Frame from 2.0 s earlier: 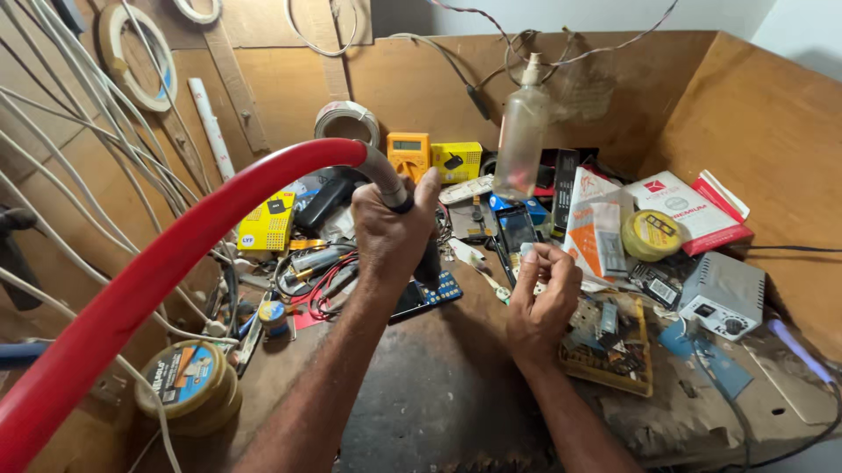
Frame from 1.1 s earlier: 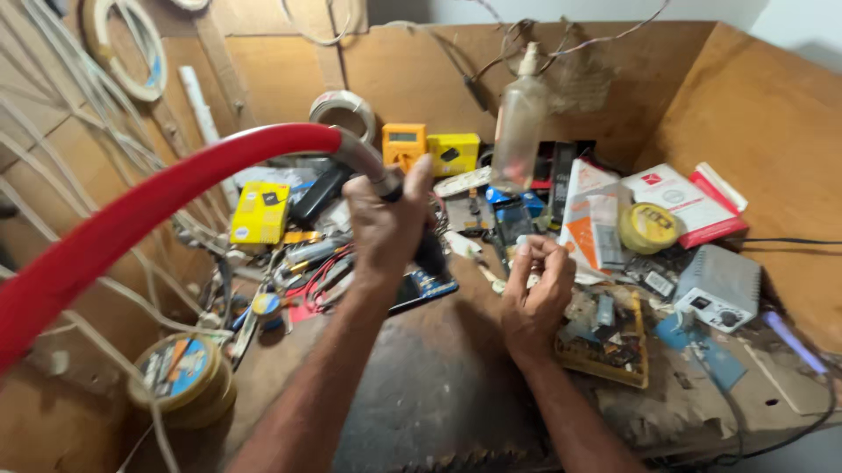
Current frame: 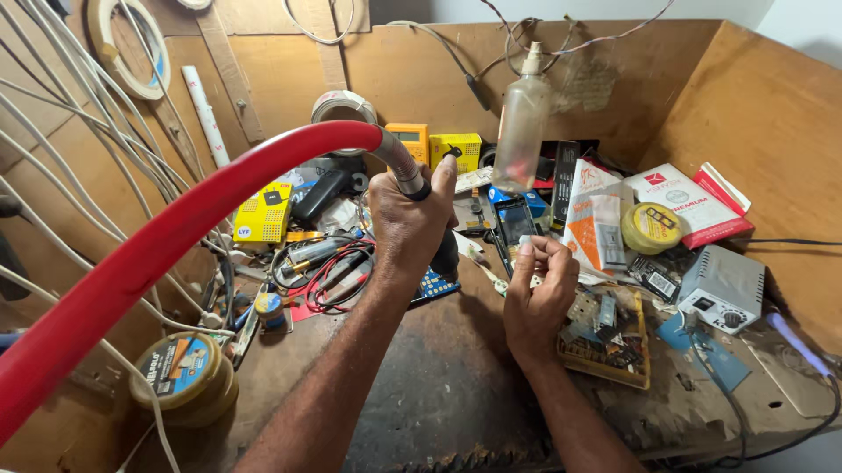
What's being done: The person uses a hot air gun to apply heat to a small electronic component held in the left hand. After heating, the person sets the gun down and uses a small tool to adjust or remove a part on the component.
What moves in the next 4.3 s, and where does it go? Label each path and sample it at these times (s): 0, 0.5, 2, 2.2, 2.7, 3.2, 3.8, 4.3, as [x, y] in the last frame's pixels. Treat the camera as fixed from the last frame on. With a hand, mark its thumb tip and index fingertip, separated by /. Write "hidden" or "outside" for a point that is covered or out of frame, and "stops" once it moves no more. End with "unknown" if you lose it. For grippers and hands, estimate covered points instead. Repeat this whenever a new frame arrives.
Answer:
hot air gun with red hose: [416, 189] [411, 190] [381, 173] [390, 167] [406, 165] [401, 179] [376, 177] [394, 178]
left hand: [452, 161]/[447, 204] [449, 162]/[443, 205] [414, 146]/[409, 186] [423, 141]/[416, 182] [440, 141]/[435, 185] [436, 153]/[430, 192] [413, 152]/[410, 192] [430, 154]/[426, 193]

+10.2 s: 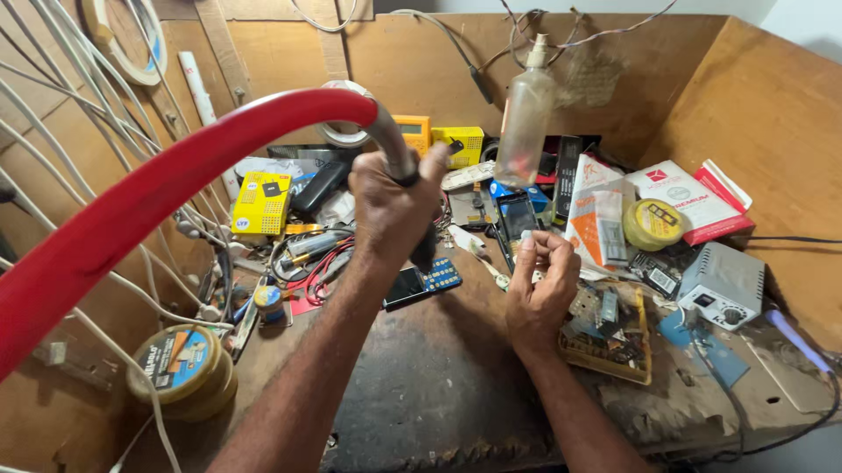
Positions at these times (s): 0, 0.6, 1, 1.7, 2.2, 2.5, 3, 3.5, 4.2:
left hand: [451, 146]/[435, 194] [445, 149]/[432, 195] [452, 147]/[445, 189] [433, 146]/[436, 181] [433, 138]/[431, 181] [435, 139]/[431, 179] [452, 147]/[443, 192] [444, 147]/[439, 188] [452, 146]/[441, 191]

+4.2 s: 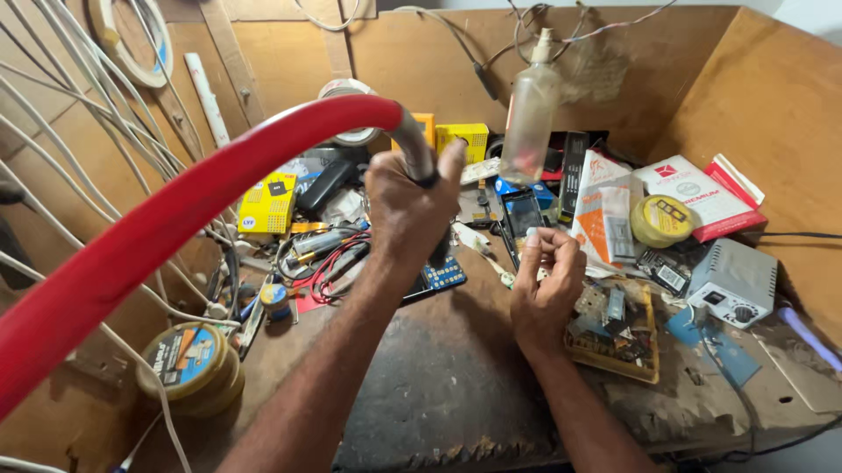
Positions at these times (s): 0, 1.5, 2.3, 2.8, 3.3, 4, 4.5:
hot air gun with red hose: [424, 176] [415, 172] [423, 178] [418, 172] [406, 168] [418, 174] [410, 169]

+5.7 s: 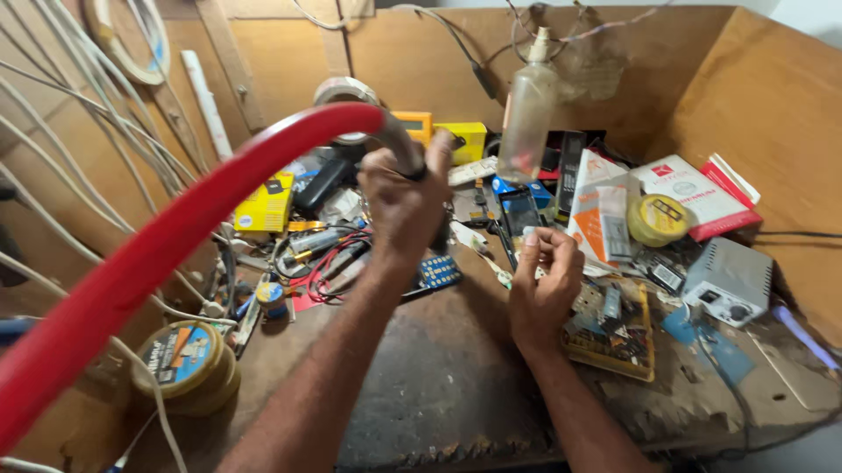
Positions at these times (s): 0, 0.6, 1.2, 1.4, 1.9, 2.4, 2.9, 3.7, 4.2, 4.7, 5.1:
hot air gun with red hose: [413, 169] [406, 170] [418, 171] [414, 176] [405, 172] [412, 177] [402, 173] [413, 172] [428, 179] [421, 175] [423, 171]
left hand: [443, 134]/[439, 179] [436, 134]/[432, 179] [451, 136]/[446, 178] [455, 142]/[448, 186] [438, 139]/[436, 182] [449, 144]/[440, 188] [437, 143]/[439, 181] [443, 139]/[438, 181] [465, 150]/[458, 190] [459, 147]/[453, 190] [451, 139]/[450, 178]

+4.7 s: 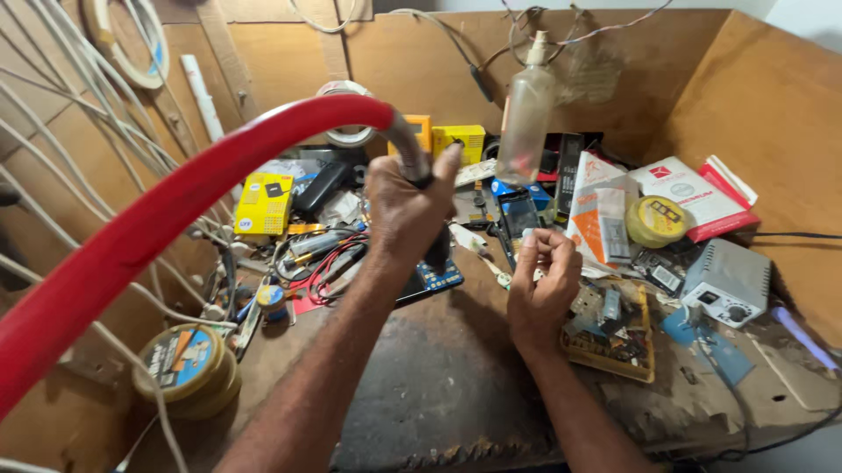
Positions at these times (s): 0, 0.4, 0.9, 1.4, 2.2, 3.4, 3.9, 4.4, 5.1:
hot air gun with red hose: [420, 177] [422, 174] [409, 171] [400, 166] [423, 175] [404, 174] [408, 172] [418, 176] [427, 171]
left hand: [458, 150]/[451, 193] [449, 142]/[449, 181] [451, 141]/[448, 182] [434, 130]/[434, 174] [453, 142]/[450, 185] [433, 139]/[437, 182] [437, 136]/[430, 176] [451, 145]/[446, 186] [468, 143]/[458, 188]

